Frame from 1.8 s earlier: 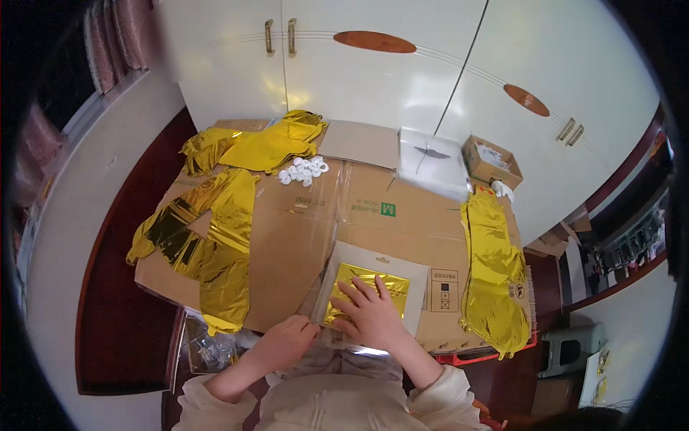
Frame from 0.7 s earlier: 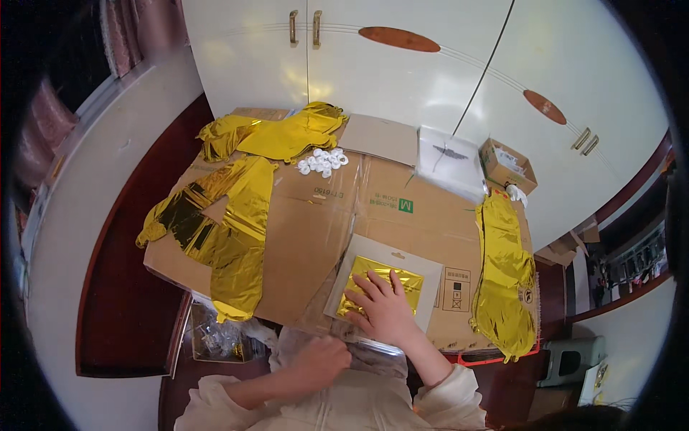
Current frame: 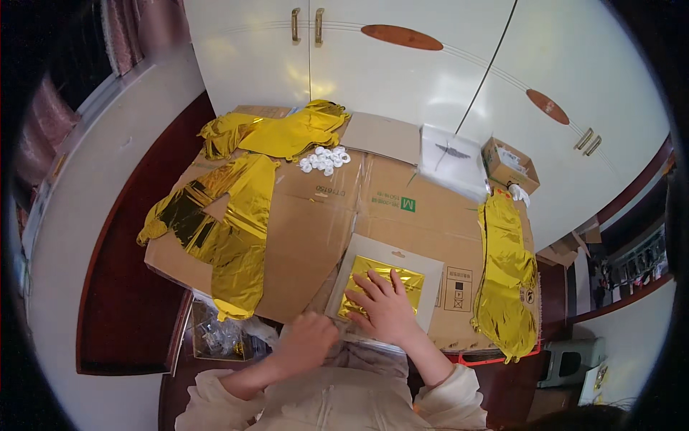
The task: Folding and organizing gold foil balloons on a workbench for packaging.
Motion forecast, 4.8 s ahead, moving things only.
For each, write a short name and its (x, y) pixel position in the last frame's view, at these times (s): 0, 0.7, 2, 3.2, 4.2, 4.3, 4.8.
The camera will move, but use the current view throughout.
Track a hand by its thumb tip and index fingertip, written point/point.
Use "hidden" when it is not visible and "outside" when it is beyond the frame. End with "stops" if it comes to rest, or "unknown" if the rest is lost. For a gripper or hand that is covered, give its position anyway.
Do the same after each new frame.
packaged gold balloon with card backing: (383, 292) (383, 294) (384, 298) (384, 296) (380, 299) (380, 300) (380, 308)
left hand: (331, 344)/(331, 340) (308, 385)/(312, 369) (336, 330)/(333, 328) (324, 340)/(337, 327) (311, 327)/(313, 323) (309, 319)/(311, 315) (329, 346)/(306, 348)
right hand: (351, 314)/(350, 290) (352, 322)/(348, 296) (409, 346)/(419, 341) (415, 355)/(416, 335) (382, 354)/(374, 336) (382, 354)/(373, 337) (379, 360)/(373, 345)

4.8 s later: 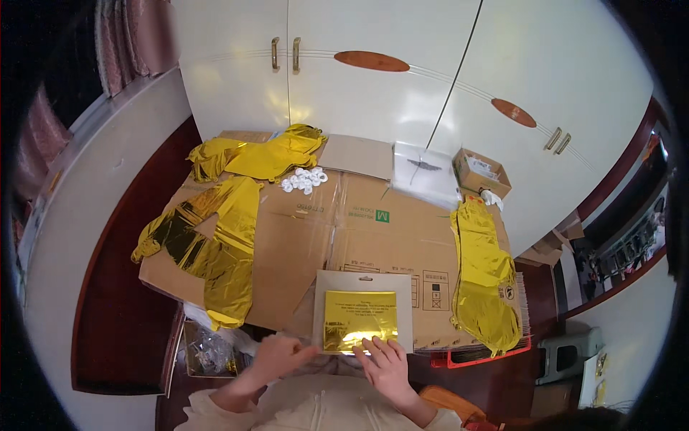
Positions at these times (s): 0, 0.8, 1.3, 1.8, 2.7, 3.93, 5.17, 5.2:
packaged gold balloon with card backing: (363, 312) (379, 297) (374, 279) (375, 284) (456, 351) (507, 336) stops
left hand: (316, 350)/(296, 355) (329, 296)/(320, 286) (326, 282)/(319, 269) (339, 285)/(337, 273) (393, 370)/(405, 365) (403, 348)/(410, 339) (401, 346)/(417, 331) (401, 346)/(416, 331)
right hand: (366, 362)/(358, 348) (413, 305)/(428, 283) (406, 294)/(412, 278) (401, 289)/(409, 273) (454, 387)/(481, 362) (513, 341)/(520, 344) (519, 336)/(514, 337) (520, 339)/(514, 335)

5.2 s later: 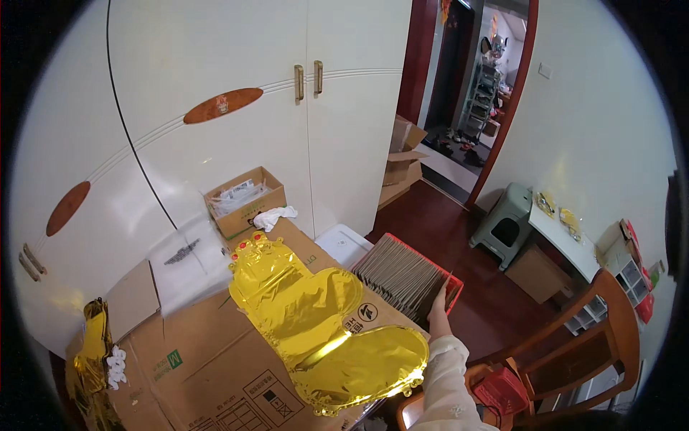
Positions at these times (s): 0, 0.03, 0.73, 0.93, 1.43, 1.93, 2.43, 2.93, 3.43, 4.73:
right hand: (439, 283)/(436, 284) (442, 283)/(434, 283) (445, 288)/(424, 292) (439, 287)/(420, 292) (422, 291)/(438, 280) (416, 302)/(426, 286) (432, 321)/(435, 311) outside unknown

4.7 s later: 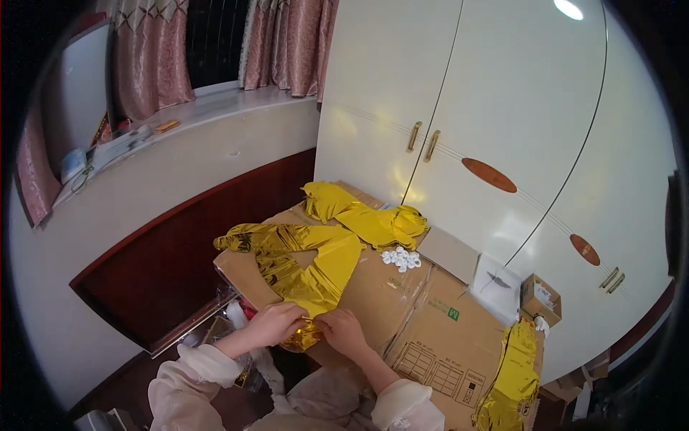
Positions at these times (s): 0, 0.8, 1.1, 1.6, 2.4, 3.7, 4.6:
gold foil letter A balloon: (301, 267) (301, 240) (279, 223) (292, 249) (279, 242) (113, 186) (316, 250)
left hand: (301, 325)/(305, 315) (257, 216)/(250, 213) (192, 215)/(192, 221) (320, 254)/(316, 246) (312, 213)/(305, 213) (91, 156)/(89, 151) (305, 220)/(306, 213)
right hand: (316, 326)/(317, 319) (320, 277)/(329, 260) stops

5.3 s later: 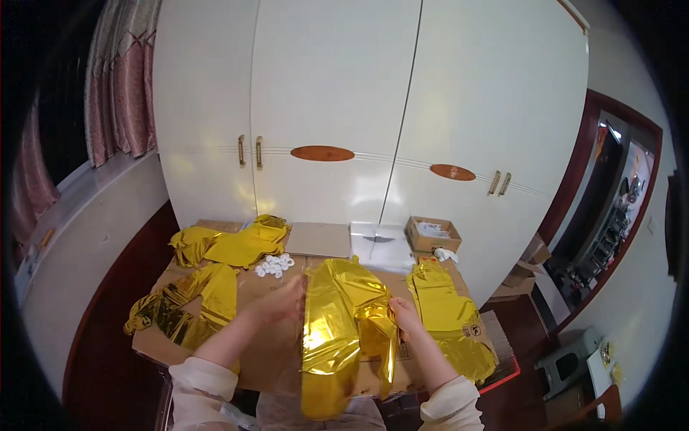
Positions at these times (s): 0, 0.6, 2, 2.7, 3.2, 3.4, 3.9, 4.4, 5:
gold foil letter A balloon: (342, 318) (363, 325) (331, 334) (325, 330) stops
gold foil balloon with red valve: (447, 318) (447, 318) (447, 318) (445, 312) (445, 313) (445, 312) (453, 308) (463, 291) (522, 227)
left hand: (303, 308)/(303, 275) (344, 368)/(342, 335) (309, 372)/(322, 340) (444, 339)/(429, 343) (446, 334)/(433, 343) (446, 331)/(435, 343) (444, 323)/(440, 317) (443, 337)/(440, 307) (434, 330)/(449, 311)
right hand: (389, 299)/(384, 303) (395, 305)/(402, 303) (431, 352)/(434, 338) (448, 336)/(443, 338) (437, 341)/(441, 324) (445, 334)/(448, 329) (469, 298)/(469, 294) (495, 274)/(493, 266) (544, 206)/(542, 198)

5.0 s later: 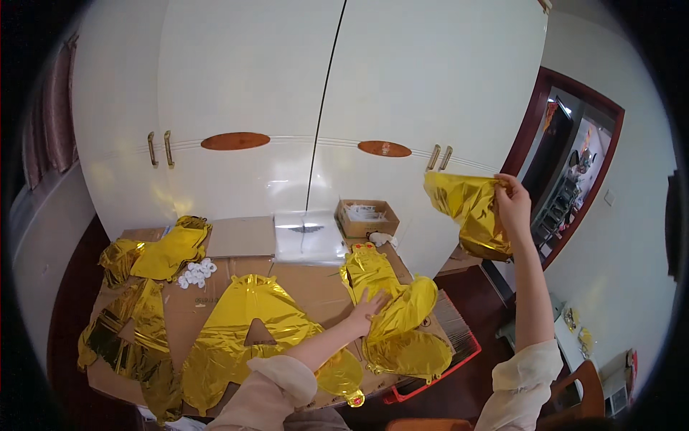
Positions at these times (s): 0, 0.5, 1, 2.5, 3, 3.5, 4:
gold foil balloon with red valve: (474, 210) (397, 289) (293, 338) (286, 344) (286, 341) (283, 326) (283, 326)
left hand: (382, 324)/(396, 302) (376, 324)/(379, 320) (256, 322)/(245, 300) (287, 359)/(283, 324) (263, 341)/(258, 306) (162, 272)/(162, 262) (150, 270)/(143, 262)
right hand: (499, 186)/(497, 177) (388, 247)/(378, 230) (266, 392)/(244, 375) (325, 357)/(322, 330) (318, 360)/(310, 335) (215, 304)/(207, 288) (174, 281)/(175, 273)

